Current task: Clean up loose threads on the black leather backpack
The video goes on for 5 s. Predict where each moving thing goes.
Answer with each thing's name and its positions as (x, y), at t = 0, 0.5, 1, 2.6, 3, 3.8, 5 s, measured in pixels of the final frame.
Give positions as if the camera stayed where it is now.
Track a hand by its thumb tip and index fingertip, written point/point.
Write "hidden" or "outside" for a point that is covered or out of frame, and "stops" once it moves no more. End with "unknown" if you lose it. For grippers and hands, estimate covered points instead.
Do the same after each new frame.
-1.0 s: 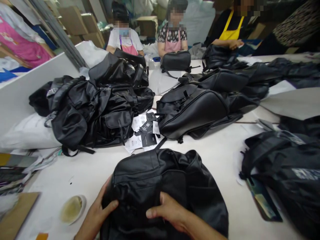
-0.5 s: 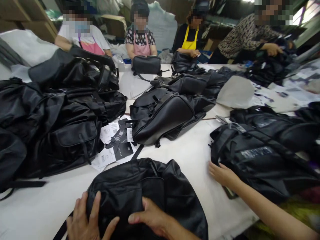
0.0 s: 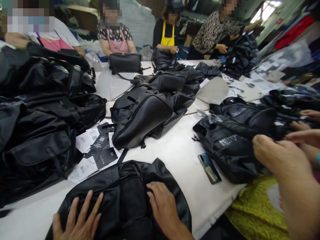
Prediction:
black leather backpack: (127, 203) (126, 219) (120, 227) (120, 221) (121, 216) (131, 209) (123, 225)
left hand: (100, 215)/(106, 197) (113, 215)/(121, 198) (116, 219)/(117, 218) outside/(84, 229) (81, 237)/(88, 226) unknown
right hand: (148, 197)/(144, 190) (154, 204)/(153, 201) outside (108, 222)/(106, 224) (102, 225)/(96, 228) (125, 214)/(125, 207) (112, 220)/(108, 215)

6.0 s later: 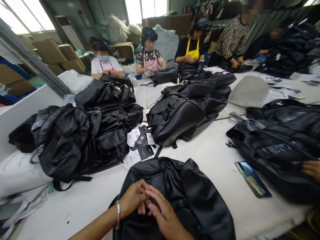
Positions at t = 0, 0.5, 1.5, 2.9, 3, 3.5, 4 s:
black leather backpack: (169, 202) (168, 199) (167, 194) (170, 191) (174, 195) (164, 210) (166, 210)
left hand: (150, 196)/(148, 192) (141, 201)/(150, 192) (144, 200)/(152, 192) (148, 200)/(152, 183) (149, 200)/(151, 183) (151, 197)/(152, 193) outside/(183, 239)
right hand: (151, 207)/(146, 194) (152, 197)/(154, 200) (155, 201)/(157, 198) (147, 201)/(149, 194) (146, 202)/(149, 193) (183, 209)/(183, 210) outside/(197, 217)

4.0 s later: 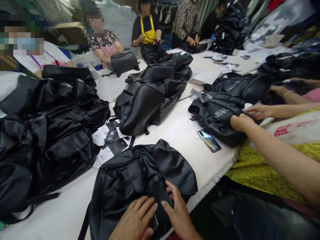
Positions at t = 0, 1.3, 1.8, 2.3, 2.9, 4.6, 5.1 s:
black leather backpack: (140, 190) (146, 187) (142, 186) (137, 187) (140, 187) hidden (167, 189)
left hand: (146, 229)/(156, 206) (119, 236)/(107, 217) unknown
right hand: (167, 205)/(167, 185) (150, 209)/(144, 212) (129, 211)/(125, 227) (138, 188)/(140, 170) (130, 192)/(136, 162) unknown

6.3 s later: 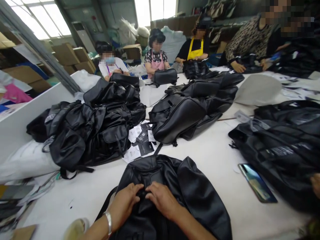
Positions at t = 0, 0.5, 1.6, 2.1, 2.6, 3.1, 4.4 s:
black leather backpack: (165, 202) (167, 175) (164, 183) (170, 185) (168, 182) (166, 183) (169, 186)
left hand: (135, 199)/(143, 189) (141, 186)/(143, 186) (147, 189)/(147, 188) (148, 185)/(146, 189) (145, 186)/(146, 187) (141, 190)/(144, 191) (139, 187)/(138, 191)
right hand: (146, 199)/(145, 193) (151, 186)/(148, 184) (157, 176)/(150, 182) (150, 195)/(145, 183) (149, 194)/(147, 192) (146, 194)/(147, 198) (188, 182)/(188, 183)

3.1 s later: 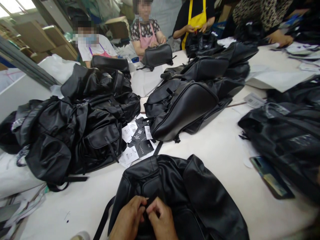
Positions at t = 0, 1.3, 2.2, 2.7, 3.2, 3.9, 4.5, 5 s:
black leather backpack: (173, 202) (175, 205) (188, 205) (182, 215) (179, 224) (172, 222) (179, 222) (169, 222)
left hand: (142, 206)/(146, 205) (139, 204)/(138, 207) (158, 207)/(162, 215) (158, 213)/(164, 211) (163, 215)/(180, 207) outside (139, 218)/(143, 198) (136, 215)/(139, 206)
right hand: (148, 209)/(151, 213) (198, 189)/(197, 189) (215, 186)/(208, 184) (212, 186)/(207, 183) (218, 212)/(223, 196) outside (206, 194)/(203, 192) (176, 210)/(168, 198)

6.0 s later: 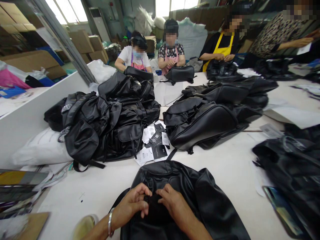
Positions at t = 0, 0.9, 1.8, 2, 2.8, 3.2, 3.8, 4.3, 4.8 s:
black leather backpack: (178, 205) (181, 209) (181, 205) (181, 205) (182, 207) (181, 206) (181, 206) (182, 213) (181, 232)
left hand: (149, 204)/(149, 196) (160, 203)/(159, 194) (163, 202)/(159, 197) (160, 201)/(160, 198) (158, 201)/(159, 196) (155, 202)/(162, 198) (156, 202)/(162, 197) (157, 204)/(163, 197) (157, 206)/(161, 199)
right hand: (164, 200)/(155, 194) (167, 203)/(161, 200) (173, 200)/(165, 196) (172, 200)/(165, 196) (165, 202)/(164, 206) (165, 203)/(170, 208) (162, 204)/(162, 199) (157, 208)/(164, 201) (198, 213)/(196, 206)

